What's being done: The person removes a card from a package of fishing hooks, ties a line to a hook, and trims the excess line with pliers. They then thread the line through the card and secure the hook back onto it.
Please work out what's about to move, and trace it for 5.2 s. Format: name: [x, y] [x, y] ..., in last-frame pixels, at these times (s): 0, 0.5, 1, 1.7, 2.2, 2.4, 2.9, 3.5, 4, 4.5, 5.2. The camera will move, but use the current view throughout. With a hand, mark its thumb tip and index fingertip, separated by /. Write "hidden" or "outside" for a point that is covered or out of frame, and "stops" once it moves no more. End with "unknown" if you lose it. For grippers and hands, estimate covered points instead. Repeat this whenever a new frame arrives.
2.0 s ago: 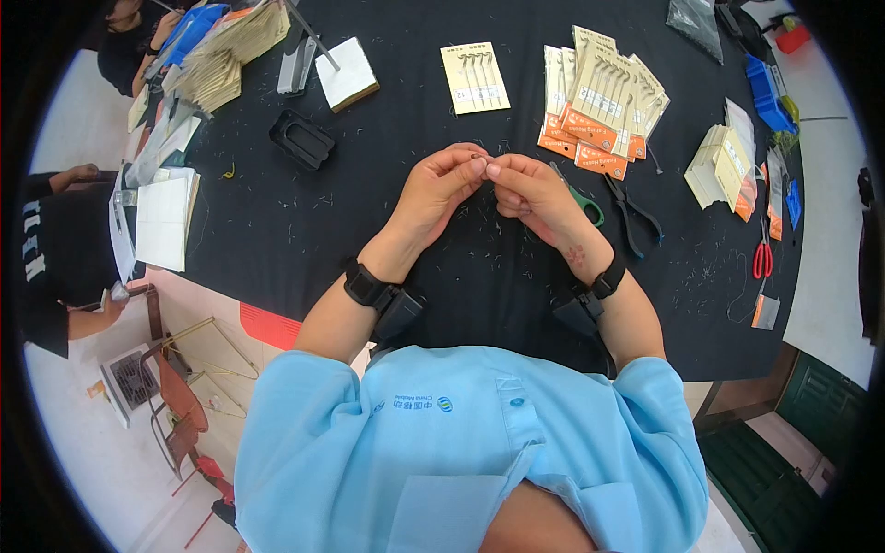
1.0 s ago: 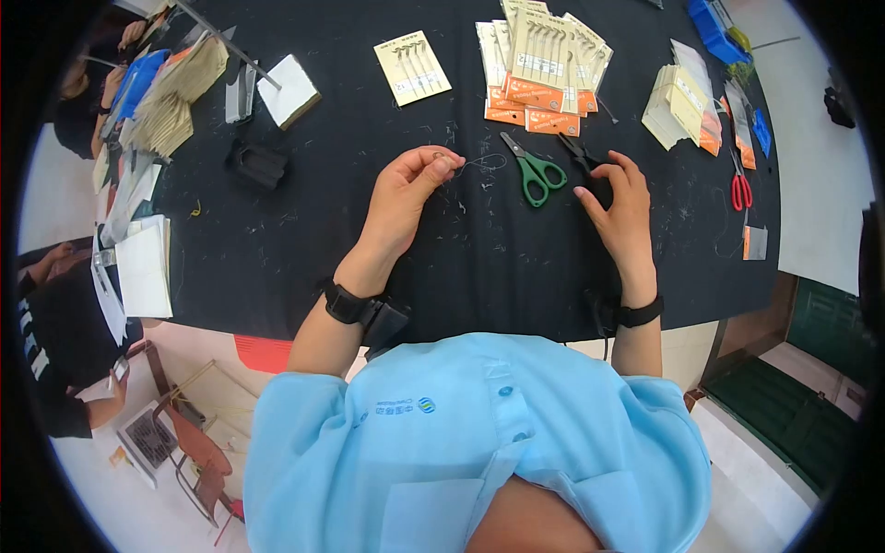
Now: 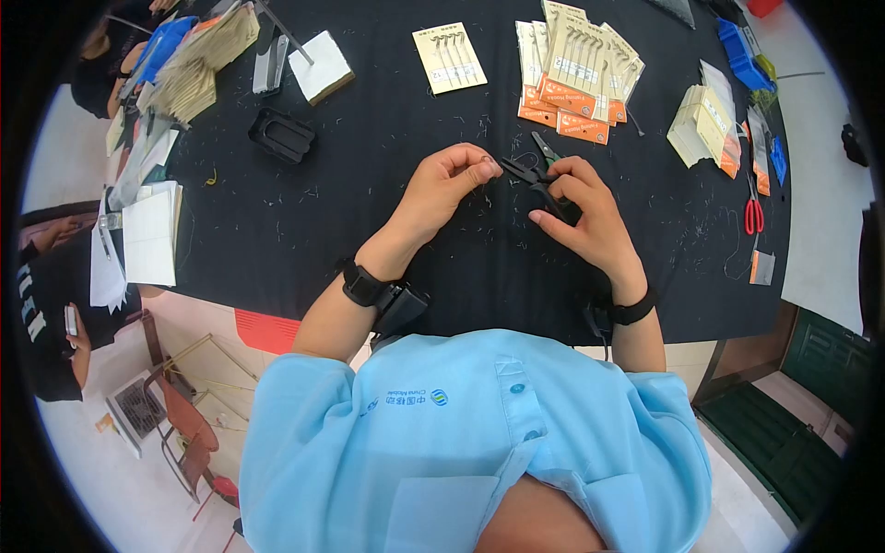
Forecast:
dark-handled pliers: [545, 189] [539, 192] [541, 189] [577, 163] [501, 156] [499, 158] [485, 167] [497, 154] [493, 160] [499, 149] [520, 139]
left hand: [492, 167]/[497, 168] [493, 168]/[497, 168] [494, 167]/[497, 172] [496, 175]/[495, 182] [498, 183]/[498, 181] [498, 185]/[499, 182] [491, 184]/[494, 174] [496, 186]/[497, 180] [496, 190]/[496, 183] [495, 185]/[497, 178] [497, 183]/[495, 181]
right hand: [538, 218]/[562, 205] [538, 213]/[550, 201] [541, 207]/[552, 203] [565, 183]/[583, 182] [506, 181]/[513, 164] [505, 184]/[511, 165] [502, 187]/[501, 167] [506, 183]/[511, 168] [505, 183]/[509, 169] [507, 175]/[514, 160] [519, 167]/[529, 161]

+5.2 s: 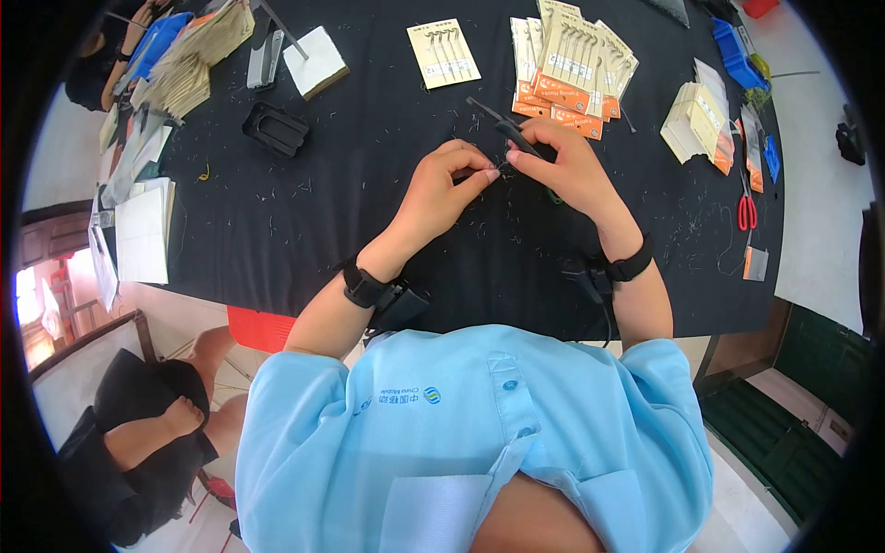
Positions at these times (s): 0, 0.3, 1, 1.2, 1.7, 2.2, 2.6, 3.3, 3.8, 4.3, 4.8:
dark-handled pliers: [514, 133] [539, 176] [536, 183] [535, 183] [540, 178] [544, 175] [543, 177] [541, 179] [538, 181] [539, 179] [611, 173]
left hand: [491, 177]/[490, 175] [490, 175]/[487, 175] [489, 177]/[486, 178] [488, 176]/[486, 177] [489, 172]/[487, 173] [493, 172]/[497, 171] [486, 159]/[491, 159] [484, 158]/[492, 155] [482, 156]/[489, 160] [484, 154]/[488, 155] [481, 150]/[485, 153]
right hand: [514, 161]/[523, 155] [537, 202]/[553, 191] [545, 207]/[552, 194] [545, 204]/[551, 191] [541, 201]/[551, 188] [543, 199]/[552, 188] [543, 201]/[552, 190] [541, 202]/[550, 189] [538, 203]/[548, 190] [541, 200]/[550, 189] [603, 184]/[615, 180]

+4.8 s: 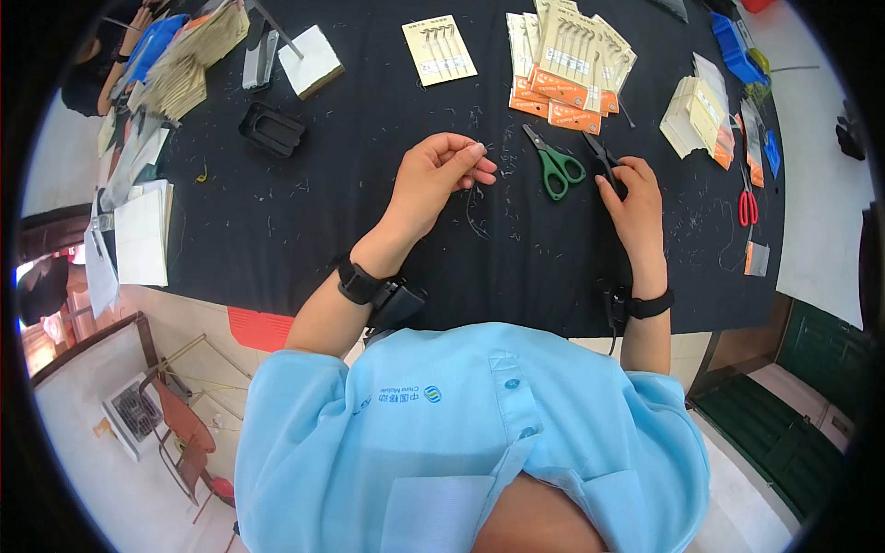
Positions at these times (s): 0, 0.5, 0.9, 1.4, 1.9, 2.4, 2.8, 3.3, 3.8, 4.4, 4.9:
fishing hook with thin line: [488, 152] [499, 158] [500, 162] stops
left hand: [478, 147]/[481, 150] [485, 153]/[489, 154] [488, 161]/[493, 160] stops
right hand: [602, 180]/[615, 175] [522, 170]/[523, 169] [513, 157]/[507, 162] [515, 156]/[513, 162] stops

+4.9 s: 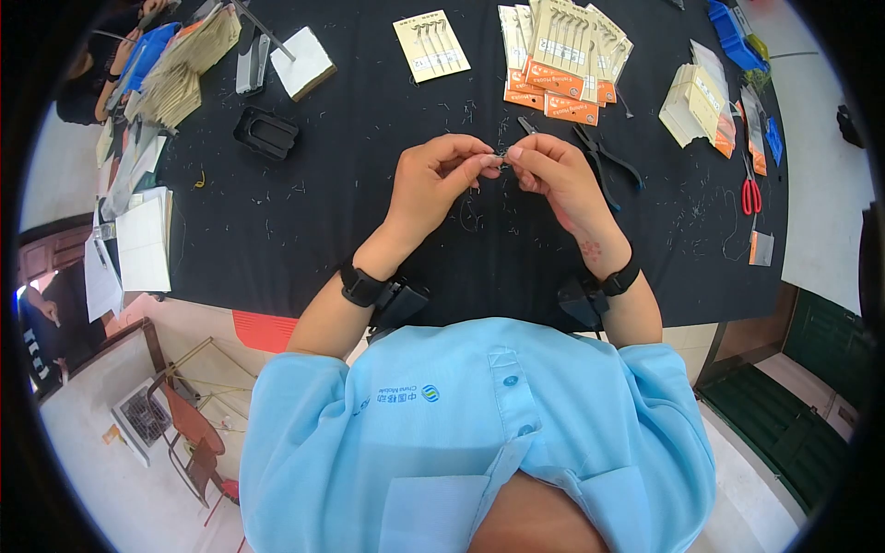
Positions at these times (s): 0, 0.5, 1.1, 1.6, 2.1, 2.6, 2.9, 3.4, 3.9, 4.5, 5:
fishing hook with thin line: [501, 158] [495, 155] [492, 155] [477, 159] [479, 147] [485, 150] [486, 151] [489, 151] [492, 155] stops
left hand: [484, 161]/[489, 154] [470, 145]/[482, 147] [469, 144]/[484, 147] [467, 143]/[484, 145] [464, 140]/[488, 139] [468, 142]/[490, 141] [472, 146]/[483, 143] [474, 149]/[484, 149] [478, 153]/[488, 151] [478, 152]/[486, 148] [483, 158]/[492, 154]
right hand: [515, 152]/[508, 157] [513, 157]/[511, 159] [511, 159]/[514, 160] [487, 174]/[492, 166] [489, 156]/[494, 148] [495, 153]/[502, 148] [499, 156]/[502, 148] [501, 160]/[506, 149] stops

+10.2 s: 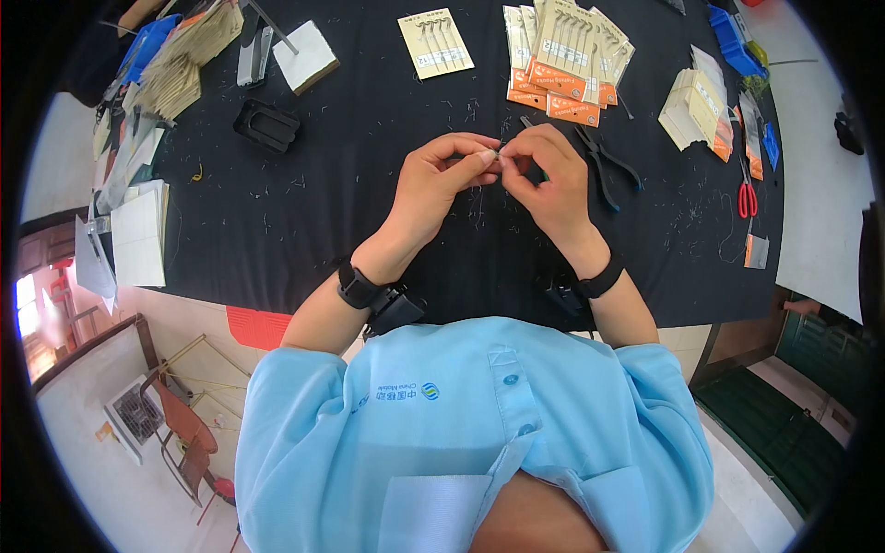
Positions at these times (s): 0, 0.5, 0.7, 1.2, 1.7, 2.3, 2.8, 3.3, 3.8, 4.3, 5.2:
fishing hook with thin line: [498, 155] [497, 153] [497, 153] [497, 153] [498, 154] [497, 151] [497, 152] [498, 153] [495, 151] [482, 138] [492, 147]
left hand: [485, 154]/[493, 150] [486, 154]/[494, 150] [485, 155]/[493, 151] [487, 155]/[494, 150] [487, 156]/[495, 151] [486, 153]/[494, 149] [487, 155]/[493, 150] [488, 156]/[494, 151] [483, 151]/[492, 146] [462, 135]/[472, 130] [483, 152]/[484, 146]

